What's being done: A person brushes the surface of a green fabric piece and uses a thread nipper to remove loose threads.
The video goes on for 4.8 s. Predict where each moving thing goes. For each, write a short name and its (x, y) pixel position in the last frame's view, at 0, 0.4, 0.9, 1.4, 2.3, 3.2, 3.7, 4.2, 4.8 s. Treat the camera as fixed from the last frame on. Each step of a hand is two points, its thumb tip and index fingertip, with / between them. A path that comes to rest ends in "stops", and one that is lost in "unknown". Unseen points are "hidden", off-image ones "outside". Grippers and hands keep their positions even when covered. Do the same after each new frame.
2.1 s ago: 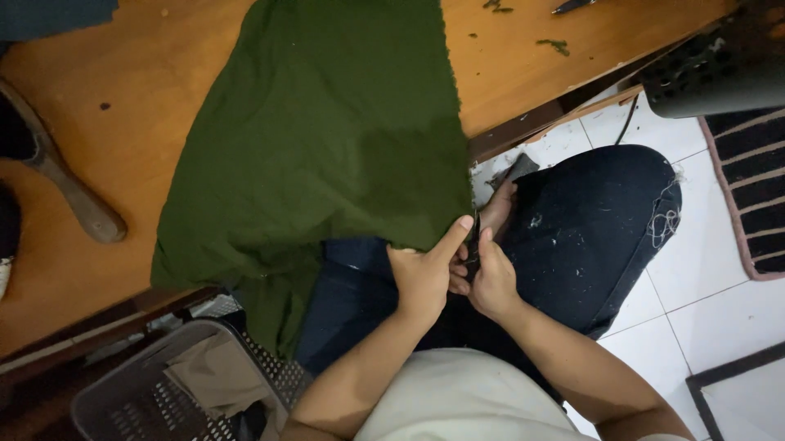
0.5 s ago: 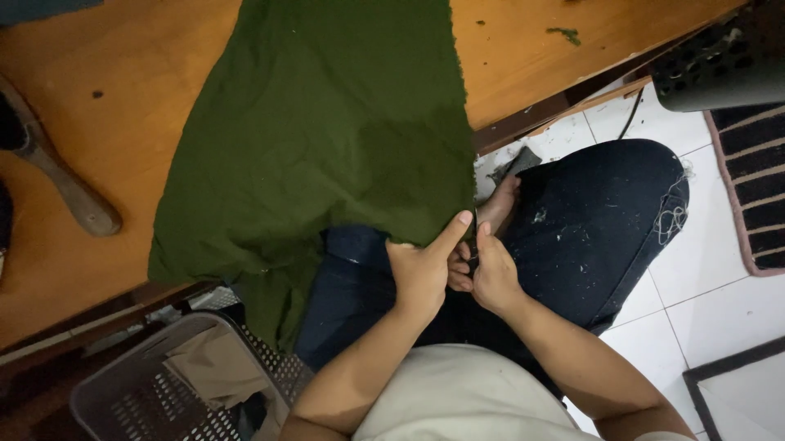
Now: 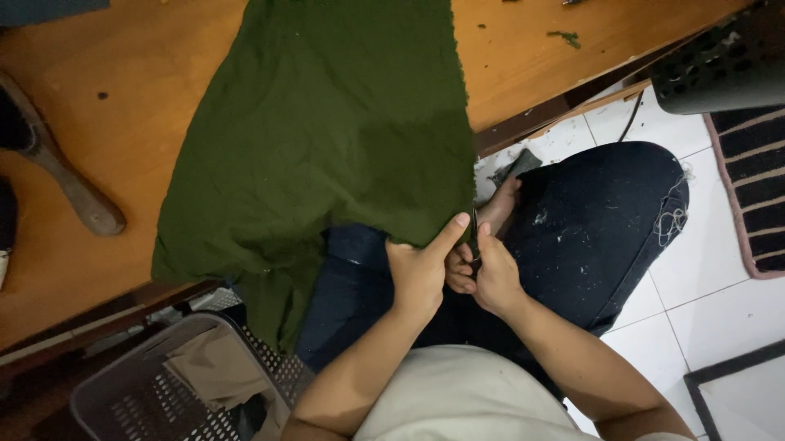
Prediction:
green fabric piece: (328, 141) (328, 143) (327, 147) (326, 154) (320, 166) (320, 171) stops
left hand: (472, 222)/(445, 205) (468, 221)/(434, 196) (463, 221)/(437, 210) (461, 221)/(445, 224) (455, 217)/(444, 235) (458, 224)/(445, 245) (456, 223)/(446, 242) (457, 227)/(449, 246) (450, 229)/(447, 254)
right hand: (486, 221)/(465, 260) (484, 226)/(462, 257) (476, 234)/(459, 254) (487, 231)/(473, 265) (487, 229)/(469, 265) (490, 225)/(470, 266) (487, 225)/(473, 263) (482, 225)/(463, 263) (490, 225)/(468, 260)

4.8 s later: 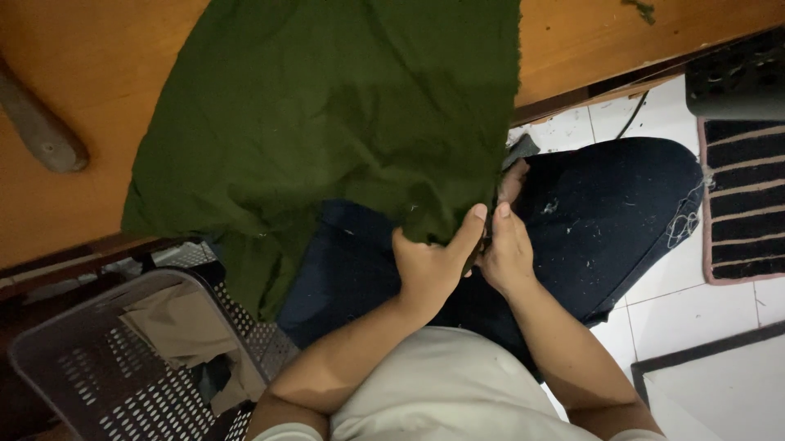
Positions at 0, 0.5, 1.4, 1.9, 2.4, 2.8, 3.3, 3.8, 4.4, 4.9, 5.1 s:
small black thread nipper: (492, 220) (494, 218) hidden hidden (503, 198) (504, 188) (506, 184) (504, 186) (504, 185) (504, 175) (505, 176)
left hand: (483, 206)/(473, 234) (481, 206)/(461, 218) (483, 209)/(461, 220) (482, 215)/(464, 218) (482, 217)/(467, 220) (481, 216)/(464, 223) (484, 216)/(464, 229) (486, 216)/(462, 233) (485, 217)/(464, 236) (484, 233)/(466, 220) (488, 224)/(467, 245)
right hand: (508, 207)/(479, 241) (502, 201)/(479, 228) (521, 189)/(483, 174) (516, 188)/(473, 178) (512, 188)/(485, 170) (504, 188)/(466, 187) (522, 179)/(474, 192) (521, 181)/(475, 187) (513, 178)/(483, 168) (517, 169)/(471, 178) (513, 169)/(473, 176)

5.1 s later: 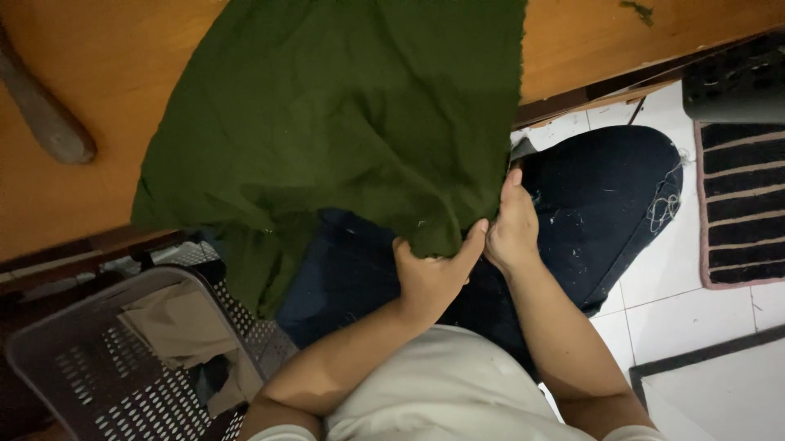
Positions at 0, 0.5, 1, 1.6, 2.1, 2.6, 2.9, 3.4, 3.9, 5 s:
green fabric piece: (343, 125) (346, 124) (347, 123) (362, 118) (332, 92) (336, 75) (331, 51) (317, 13) (293, 7) outside
small black thread nipper: (507, 175) (508, 174) (506, 172) (520, 179) (494, 164) (511, 125) (521, 122) (574, 81) (549, 62) (541, 1)
left hand: (490, 222)/(469, 243) (495, 246)/(468, 222) (499, 230)/(471, 243) (485, 225)/(460, 230) (481, 66)/(439, 57) outside outside outside (456, 88)/outside outside
right hand: (515, 168)/(475, 175) (516, 165)/(487, 178) (501, 171)/(472, 176) (473, 184)/(490, 191) (457, 167)/(480, 181) (466, 139)/(501, 145) (468, 137)/(512, 135) (538, 58)/(558, 92) (527, 20)/(566, 49) (458, 0)/(522, 16)

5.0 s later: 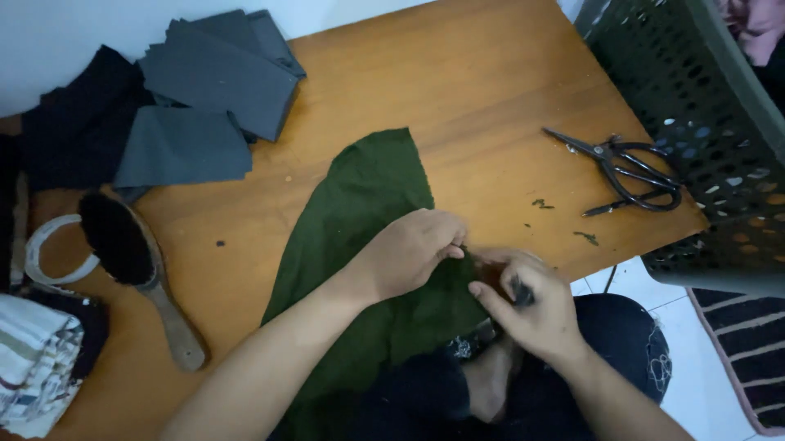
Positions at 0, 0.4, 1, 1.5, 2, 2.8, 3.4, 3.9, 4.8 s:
green fabric piece: (350, 269) (345, 265) (345, 271) (349, 278) (348, 276) (348, 277) (354, 283) stops
small black thread nipper: (521, 292) (540, 276) (546, 272) (550, 264) (544, 267) (545, 268) (538, 267) (510, 259) (498, 260)
left hand: (462, 248)/(451, 253) (472, 259)/(457, 243) (467, 262)/(465, 259) (481, 262)/(483, 258) (474, 248)/(480, 247) (482, 257)/(472, 275) (483, 265)/(458, 280) (483, 250)/(458, 271) (488, 251)/(443, 279)
right hand: (470, 288)/(511, 298) (484, 277)/(528, 291) (489, 279)/(532, 293) (492, 283)/(536, 282) (493, 285)/(533, 285) (495, 281)/(533, 286) (499, 276)/(526, 282) (525, 228)/(536, 282) (517, 231)/(530, 283)

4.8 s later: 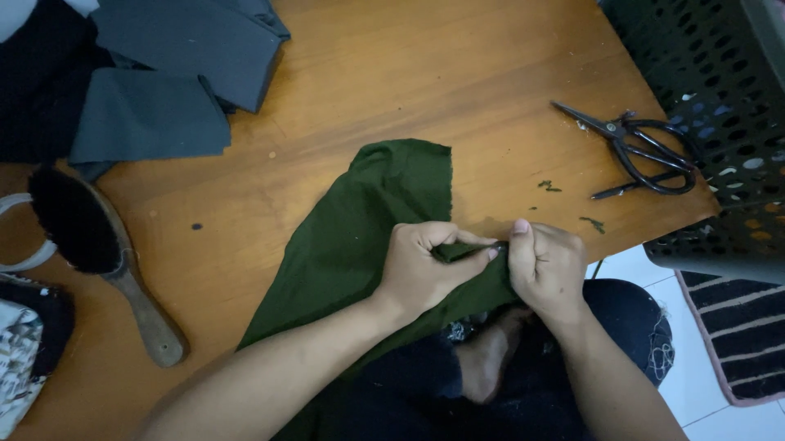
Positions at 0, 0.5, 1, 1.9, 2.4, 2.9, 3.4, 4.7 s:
small black thread nipper: (503, 249) (501, 249) (501, 251) (502, 255) (512, 249) (536, 252) (536, 250) (535, 264)
left hand: (497, 243)/(446, 273) (497, 242)/(454, 275) (501, 248)/(449, 276) (517, 256)/(448, 277) (513, 252)/(448, 277) (504, 256)/(458, 273) (469, 227)/(459, 233) (486, 227)/(474, 223)
right hand: (526, 218)/(536, 273) (524, 219)/(535, 275) (523, 218)/(531, 272) (524, 219)/(528, 274) (533, 217)/(534, 269) (496, 248)/(497, 248) (505, 246)/(504, 247) (488, 264)/(502, 265)

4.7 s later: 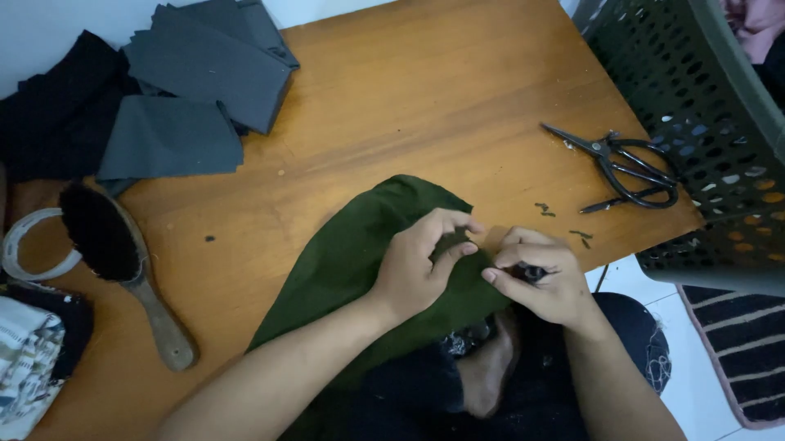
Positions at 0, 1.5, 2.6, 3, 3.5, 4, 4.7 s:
small black thread nipper: (526, 272) (507, 232) (486, 245) stops
left hand: (479, 236)/(468, 233) (477, 249)/(450, 243) (470, 242)/(438, 254) (475, 242)/(445, 258) (468, 244)/(437, 261) (468, 243)/(431, 263) (461, 246)/(424, 264)
right hand: (482, 272)/(496, 273) (469, 237)/(471, 234) (501, 224)/(514, 271) (501, 223)/(511, 274) (500, 220)/(515, 273) (498, 220)/(521, 271) (493, 220)/(517, 273)

